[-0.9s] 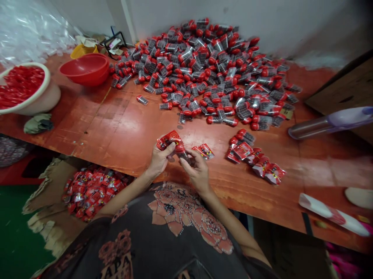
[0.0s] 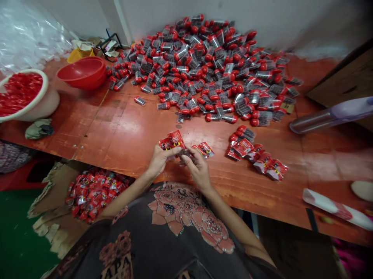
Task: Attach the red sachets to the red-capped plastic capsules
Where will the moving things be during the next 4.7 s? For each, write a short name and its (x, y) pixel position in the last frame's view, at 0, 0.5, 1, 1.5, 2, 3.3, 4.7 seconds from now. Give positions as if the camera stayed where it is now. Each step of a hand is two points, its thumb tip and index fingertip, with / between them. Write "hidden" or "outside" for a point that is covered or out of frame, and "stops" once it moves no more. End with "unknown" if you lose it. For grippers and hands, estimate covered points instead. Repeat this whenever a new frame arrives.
bunch of red sachets: (169, 143) (172, 145) (177, 150) (172, 149) (167, 142) (155, 136) (163, 135)
red-capped plastic capsule with sachet: (183, 153) (184, 155) (192, 155) (193, 155) hidden (172, 141) (179, 144)
left hand: (182, 148)/(179, 145) (184, 150)/(181, 148) (189, 158)/(185, 155) (178, 148)/(177, 146) (175, 140)/(173, 139) (163, 131)/(160, 131) (177, 142)/(174, 139)
right hand: (184, 157)/(184, 144) (187, 160)/(186, 149) (187, 162)/(188, 151) (211, 154)/(211, 150) (179, 143)/(176, 134) (174, 147)/(173, 134) (178, 150)/(180, 139)

